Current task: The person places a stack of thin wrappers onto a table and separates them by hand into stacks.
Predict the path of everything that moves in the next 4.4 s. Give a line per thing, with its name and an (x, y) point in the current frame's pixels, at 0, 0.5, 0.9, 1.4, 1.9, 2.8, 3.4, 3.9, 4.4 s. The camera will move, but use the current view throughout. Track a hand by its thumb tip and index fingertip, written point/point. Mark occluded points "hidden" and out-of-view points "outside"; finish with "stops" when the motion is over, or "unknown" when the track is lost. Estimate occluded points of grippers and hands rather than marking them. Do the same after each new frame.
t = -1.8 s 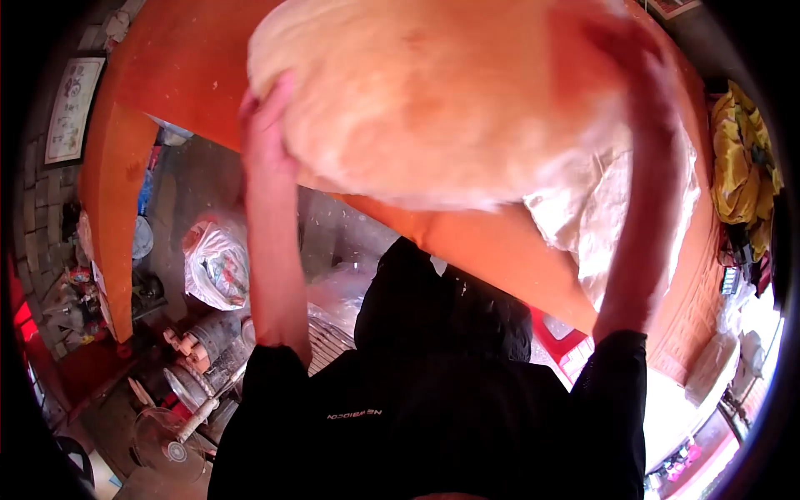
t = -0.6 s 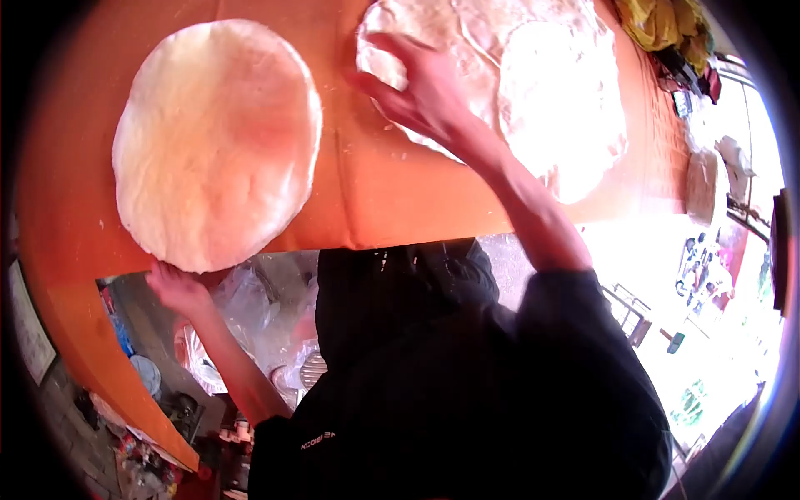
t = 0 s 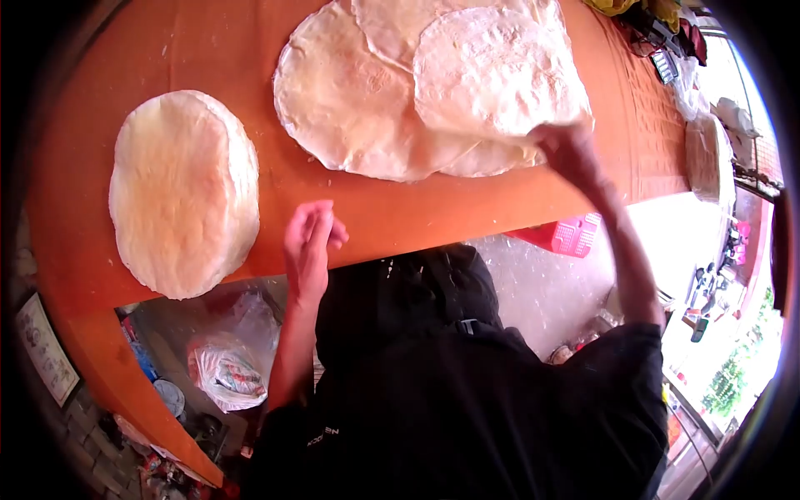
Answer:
loose bunch of thin round wrappers: (498, 75) (503, 2) (468, 15) (461, 4) (482, 16) (500, 18) (494, 16) (568, 29) (584, 32)
wrinkled thin round wrapper: (350, 102) (350, 102) (350, 102) (350, 102) (350, 102) (350, 102) (350, 102) (394, 92) (391, 96)
left hand: (324, 210)/(329, 206) (411, 89)/(417, 87) (417, 64)/(415, 66) (431, 38)/(439, 45) (447, 77)/(441, 76) (473, 52)/(480, 50) (456, 88)/(447, 87) (386, 108)/(366, 107) (345, 140)/(329, 139)
right hand: (546, 144)/(538, 126) (509, 49)/(503, 46) (487, 58)/(478, 57) (476, 56)/(470, 43) (509, 54)/(497, 52) (495, 67)/(494, 47) (526, 65)/(524, 66) outside outside

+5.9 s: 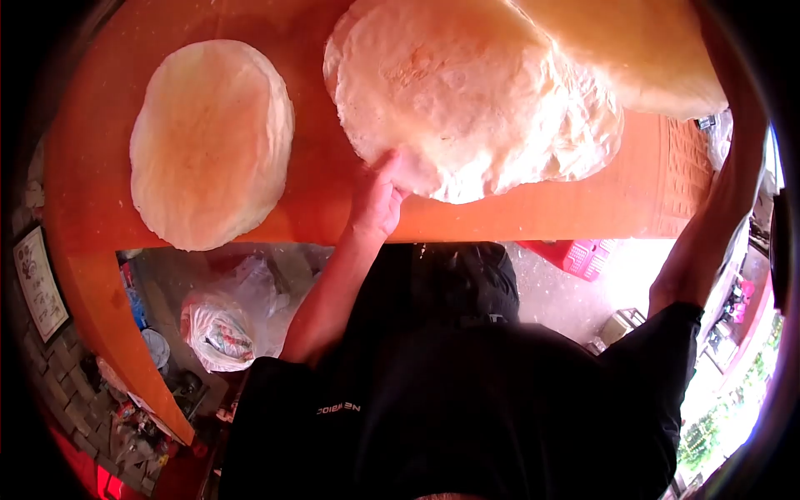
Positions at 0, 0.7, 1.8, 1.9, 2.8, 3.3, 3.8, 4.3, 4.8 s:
loose bunch of thin round wrappers: (631, 52) (441, 92) (443, 76) (442, 76) (431, 64) (605, 45) (446, 75) (444, 84) (437, 97)
wrinkled thin round wrapper: (431, 94) hidden hidden hidden hidden (420, 81) hidden hidden hidden
left hand: (396, 151)/(401, 140) (369, 155)/(398, 153) (393, 138)/(397, 131) (393, 135)/(398, 127) (395, 109)/(398, 93) (381, 128)/(395, 119) (385, 145)/(400, 144) (395, 151)/(406, 144) (337, 141)/(369, 122)

